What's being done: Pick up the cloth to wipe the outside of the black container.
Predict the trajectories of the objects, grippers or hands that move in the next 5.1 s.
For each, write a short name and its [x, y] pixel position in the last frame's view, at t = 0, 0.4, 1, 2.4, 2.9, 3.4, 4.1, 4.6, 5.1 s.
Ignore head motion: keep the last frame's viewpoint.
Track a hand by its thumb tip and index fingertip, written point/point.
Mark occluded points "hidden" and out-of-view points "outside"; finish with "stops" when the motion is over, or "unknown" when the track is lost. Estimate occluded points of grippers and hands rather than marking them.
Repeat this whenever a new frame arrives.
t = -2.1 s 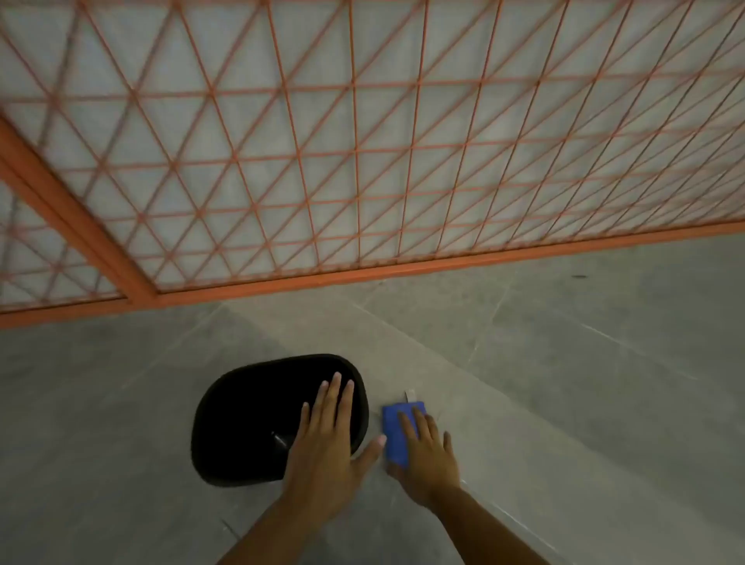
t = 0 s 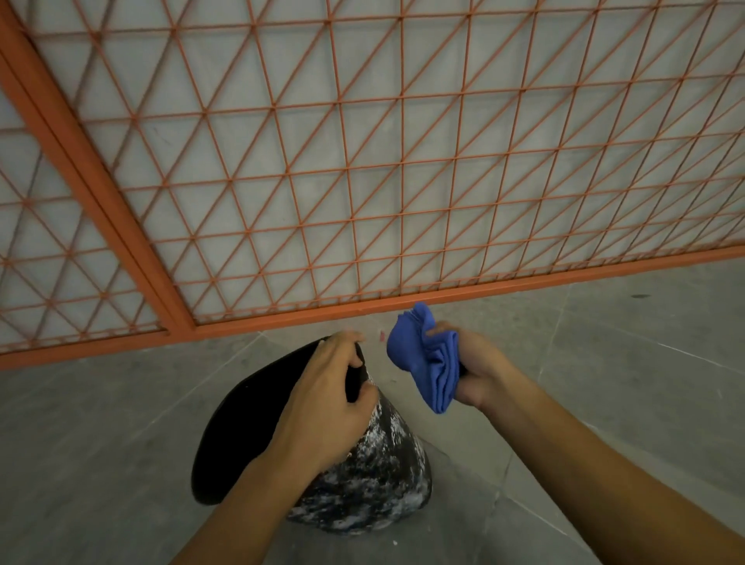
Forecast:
black plastic bin: [320, 443] [309, 445] [309, 448] [301, 460] [297, 461] stops
blue cloth: [425, 356] [401, 392] [350, 468] [350, 456] [332, 479] [345, 479] [323, 484] [361, 476] [355, 462]
left hand: [370, 378]/[363, 368] [354, 375]/[344, 318] [341, 377]/[342, 327] [332, 381]/[326, 334] [322, 386]/[318, 334] [320, 384]/[312, 333] [317, 380]/[309, 333] [314, 383]/[307, 329] [306, 382]/[301, 328]

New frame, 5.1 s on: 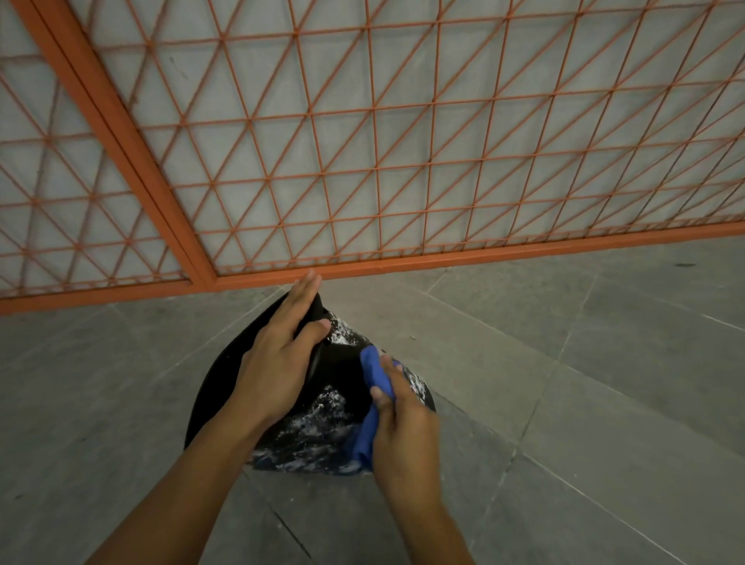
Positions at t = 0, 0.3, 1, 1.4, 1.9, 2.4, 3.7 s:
blue cloth: [374, 403] [378, 404] [398, 426] [391, 447] [407, 427] [406, 452] [358, 405]
left hand: [326, 318]/[321, 265] [326, 323]/[324, 268] [320, 321]/[319, 269] [327, 321]/[327, 268] [306, 319]/[308, 269] [310, 317]/[311, 266] [310, 325]/[312, 271]
right hand: [375, 388]/[374, 352] [381, 386]/[380, 353] [397, 408]/[400, 374] [391, 425]/[396, 387] [410, 409]/[413, 379] [416, 418]/[418, 389] [366, 382]/[371, 348]

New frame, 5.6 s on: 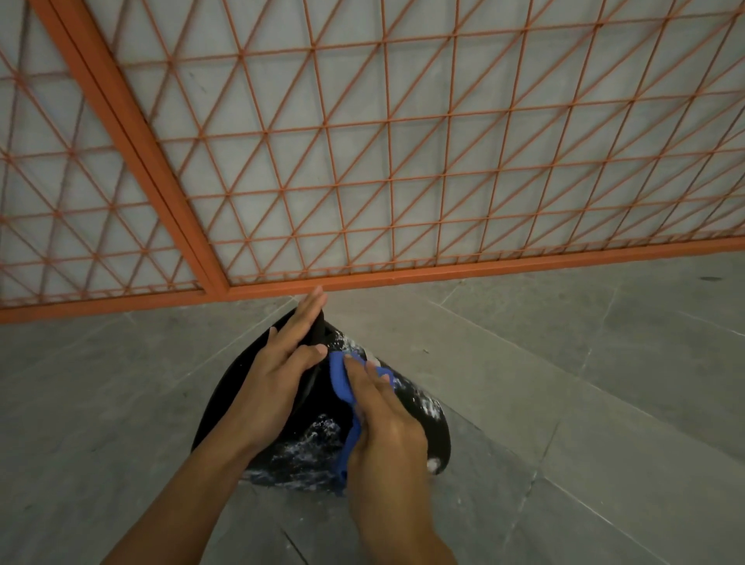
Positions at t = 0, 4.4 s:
blue cloth: [352, 402] [386, 440]
right hand: [361, 411]/[367, 349] [406, 410]/[403, 371]

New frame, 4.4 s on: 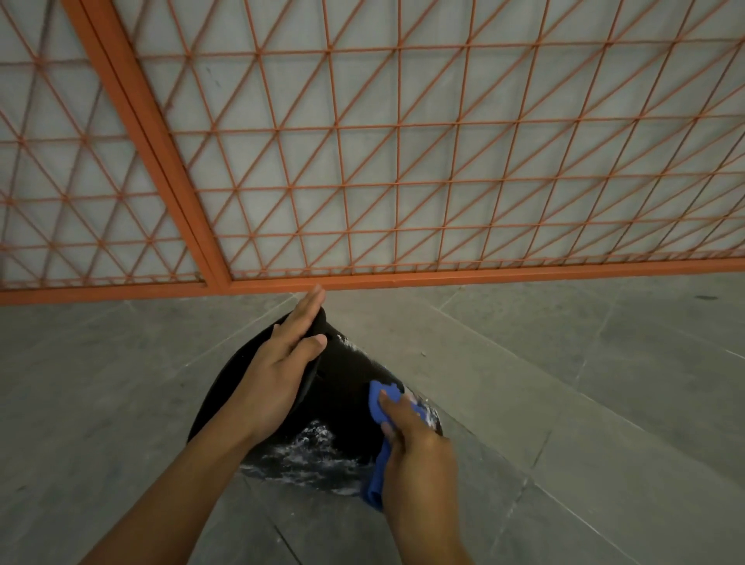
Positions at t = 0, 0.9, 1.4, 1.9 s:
blue cloth: [382, 437] [404, 444] [404, 429] [429, 458]
left hand: [318, 334]/[326, 281] [306, 335]/[319, 287] [303, 329]/[314, 282] [313, 332]/[322, 284]
right hand: [402, 409]/[401, 370] [404, 415]/[409, 402] [414, 416]/[400, 383] [441, 431]/[436, 404]

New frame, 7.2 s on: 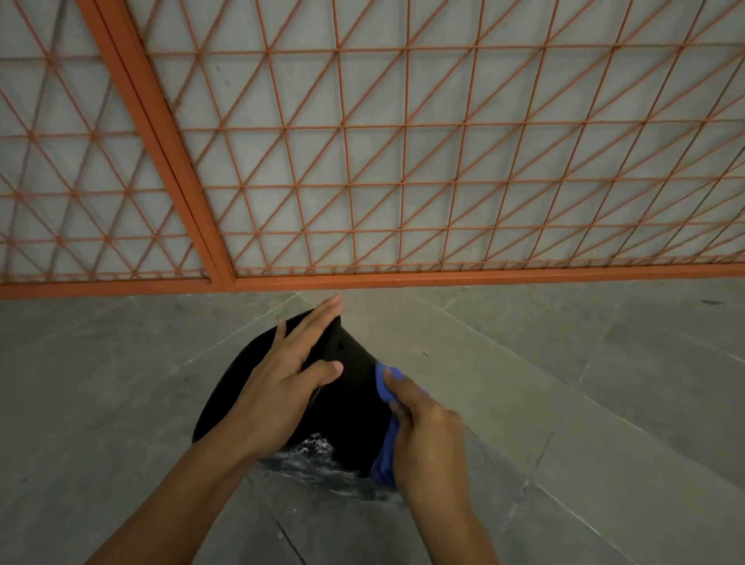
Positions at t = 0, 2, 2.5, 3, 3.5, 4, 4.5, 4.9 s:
black plastic bin: [324, 414] [327, 413] [327, 415] [325, 419] [331, 429] [329, 431] [319, 430] [319, 426]
blue cloth: [388, 422] [416, 455] [372, 414] [359, 408] [363, 410] [347, 413] [343, 413] [329, 427]
left hand: [337, 364]/[343, 295] [318, 375]/[330, 302] [309, 380]/[326, 308] [305, 393]/[329, 319] [350, 357]/[356, 331] [312, 338]/[320, 297] [313, 330]/[316, 295] [321, 323]/[321, 289]
right hand: [378, 396]/[375, 376] [422, 426]/[408, 408] [375, 401]/[361, 369] [355, 391]/[340, 357] [361, 404]/[353, 360] [343, 422]/[333, 371] [329, 433]/[348, 376] [302, 484]/[302, 407]

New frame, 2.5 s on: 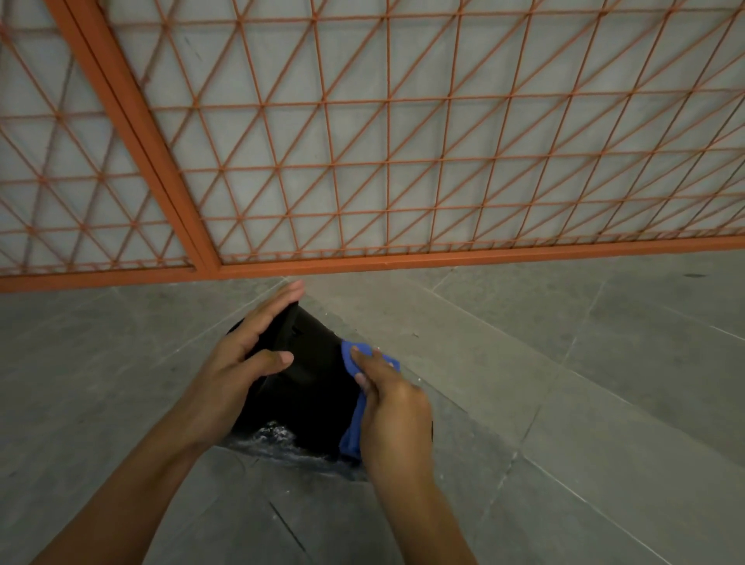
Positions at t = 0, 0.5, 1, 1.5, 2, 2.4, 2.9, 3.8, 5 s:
black plastic bin: [312, 396] [310, 399] [316, 409] [315, 412] [307, 412] [306, 408] [311, 408] [310, 408] [318, 413]
blue cloth: [359, 394] [344, 389] [349, 390] [332, 394] [329, 394] [315, 408] [317, 388] [335, 373] [359, 391]
left hand: [292, 362]/[307, 289] [288, 374]/[311, 300] [334, 337]/[339, 311] [296, 321]/[303, 279] [297, 312]/[299, 277] [304, 305]/[304, 271] [300, 304]/[302, 270] [307, 321]/[313, 278] [348, 348]/[351, 301]
right hand: [362, 381]/[347, 350] [341, 372]/[324, 339] [347, 384]/[337, 341] [329, 402]/[318, 352] [316, 415]/[332, 357] [290, 465]/[287, 389] [314, 403]/[287, 372] [333, 372]/[322, 331] [349, 384]/[347, 354]

